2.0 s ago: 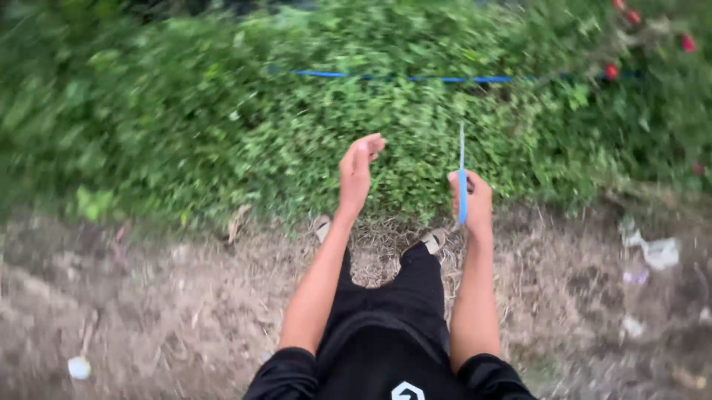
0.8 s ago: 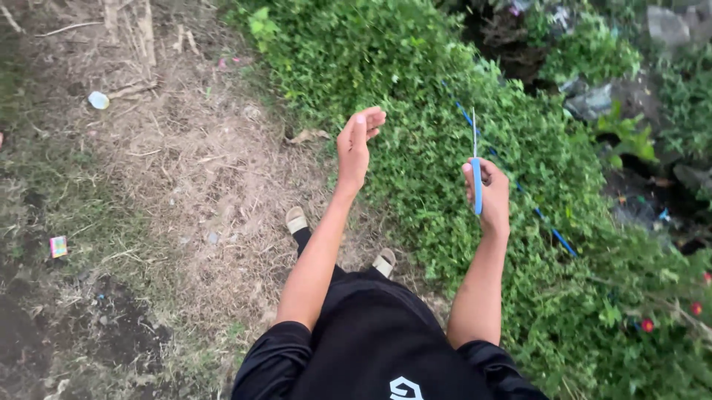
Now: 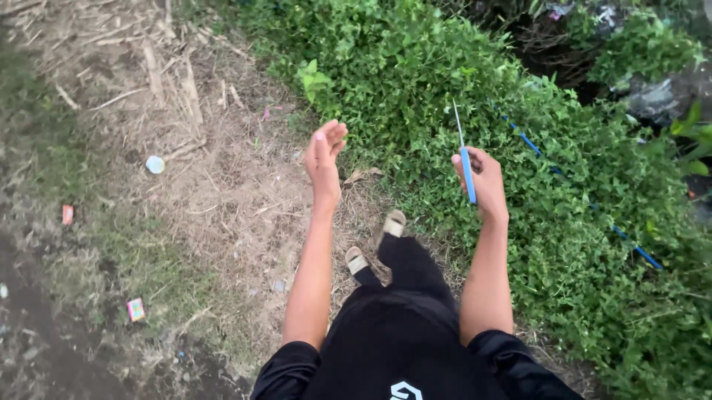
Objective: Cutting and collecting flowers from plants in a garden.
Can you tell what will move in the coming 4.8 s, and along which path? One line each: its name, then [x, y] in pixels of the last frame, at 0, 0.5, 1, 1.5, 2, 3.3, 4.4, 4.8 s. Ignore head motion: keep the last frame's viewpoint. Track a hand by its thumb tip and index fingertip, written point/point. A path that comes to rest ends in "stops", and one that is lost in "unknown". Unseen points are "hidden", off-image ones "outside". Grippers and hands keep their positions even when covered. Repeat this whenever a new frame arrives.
blue-handled scissors: [465, 154] [496, 102] [480, 70] [416, 60] [408, 102] [398, 100] [343, 14] [325, 52]
left hand: [318, 133]/[334, 122] [357, 52]/[373, 46] outside outside [390, 31]/[398, 41] [377, 55]/[385, 63] outside outside
right hand: [453, 158]/[456, 154] [486, 103]/[487, 100] [471, 68]/[475, 70] [406, 57]/[413, 60] [398, 96]/[408, 105] [392, 95]/[395, 103] [331, 11]/[341, 15] [313, 50]/[323, 47]

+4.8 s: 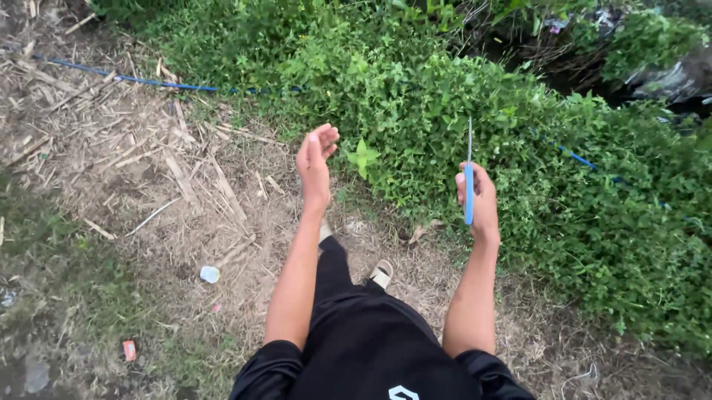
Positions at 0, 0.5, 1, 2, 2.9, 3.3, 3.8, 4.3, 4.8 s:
blue-handled scissors: [469, 172] [392, 124] [358, 117] [367, 42] [364, 31] [363, 29] [352, 86] [354, 84] [357, 82]
left hand: [311, 135]/[328, 126] [222, 99]/[241, 91] [214, 59]/[235, 57] outside outside outside [332, 32]/[341, 39] [338, 49]/[346, 55] [340, 51]/[348, 56]
right hand: [459, 175]/[460, 165] [380, 129]/[392, 114] [345, 118]/[361, 109] [355, 47]/[365, 34] [350, 30]/[366, 29] [352, 28]/[362, 28] [346, 82]/[348, 87] [350, 79]/[350, 87] [353, 78]/[351, 84]

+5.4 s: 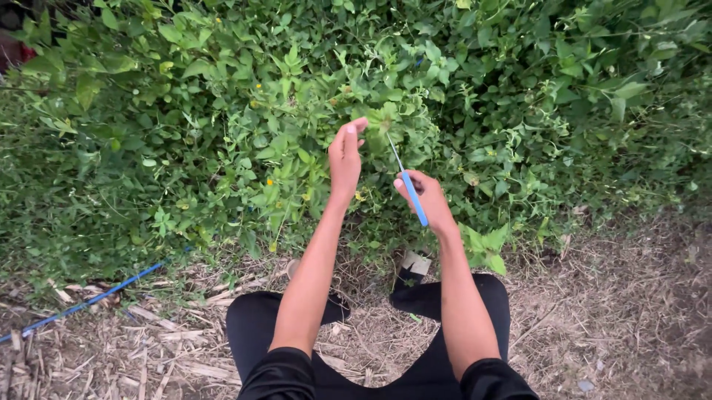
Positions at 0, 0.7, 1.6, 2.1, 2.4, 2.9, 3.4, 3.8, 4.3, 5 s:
blue-handled scissors: [405, 178] [396, 182] [393, 160] [408, 196] [464, 218] outside hidden hidden hidden [340, 225]
left hand: [350, 127]/[364, 120] [368, 125]/[365, 113] [368, 129]/[368, 122] [353, 153]/[349, 141] [333, 184]/[339, 160] outside unknown
right hand: [395, 183]/[396, 181] [386, 184]/[384, 186] [382, 158]/[384, 171] [396, 198]/[399, 210] [445, 223]/[446, 233] outside/[608, 365] unknown

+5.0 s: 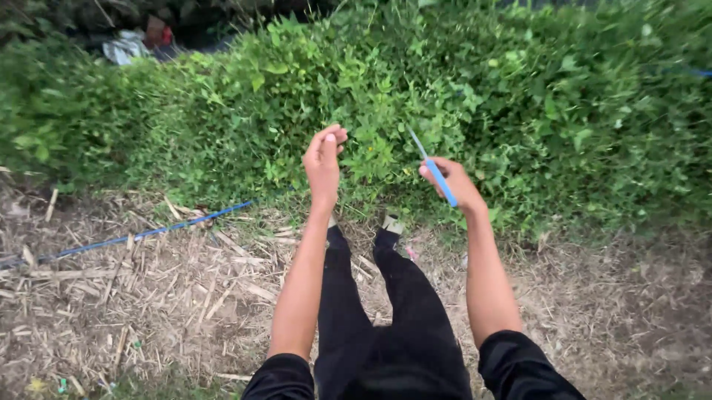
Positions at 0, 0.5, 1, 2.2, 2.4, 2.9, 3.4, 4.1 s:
blue-handled scissors: [431, 166] [399, 138] [399, 150] [410, 153] [411, 153] [401, 134] [399, 151] [381, 176]
left hand: [330, 136]/[338, 127] [352, 119]/[359, 115] [355, 117]/[361, 112] [335, 125]/[344, 119] [343, 125]/[350, 121] [358, 119]/[364, 114] [338, 134]/[347, 127] [240, 160]/[256, 144]
right hand: [420, 171]/[420, 166] [388, 142]/[400, 140] [390, 152]/[397, 152] [399, 155]/[406, 154] [399, 158]/[410, 159] [390, 139]/[405, 138] [389, 154]/[396, 162] [362, 179]/[368, 183]

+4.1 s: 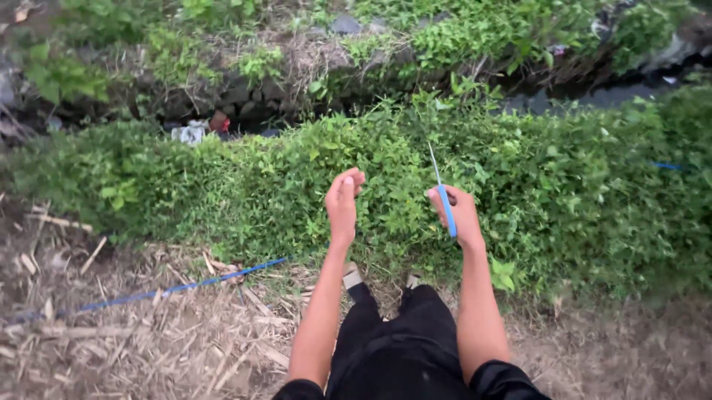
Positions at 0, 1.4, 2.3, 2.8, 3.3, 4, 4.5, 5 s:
blue-handled scissors: [442, 191] [642, 337] outside outside outside outside stops
left hand: [348, 178]/[356, 170] [570, 242]/[579, 241] [648, 334]/[658, 340] outside outside [677, 271]/[685, 270] [669, 265]/[679, 266] [675, 268]/[683, 268]
right hand: [430, 192]/[431, 198] [627, 329]/[637, 319] outside outside outside outside outside outside

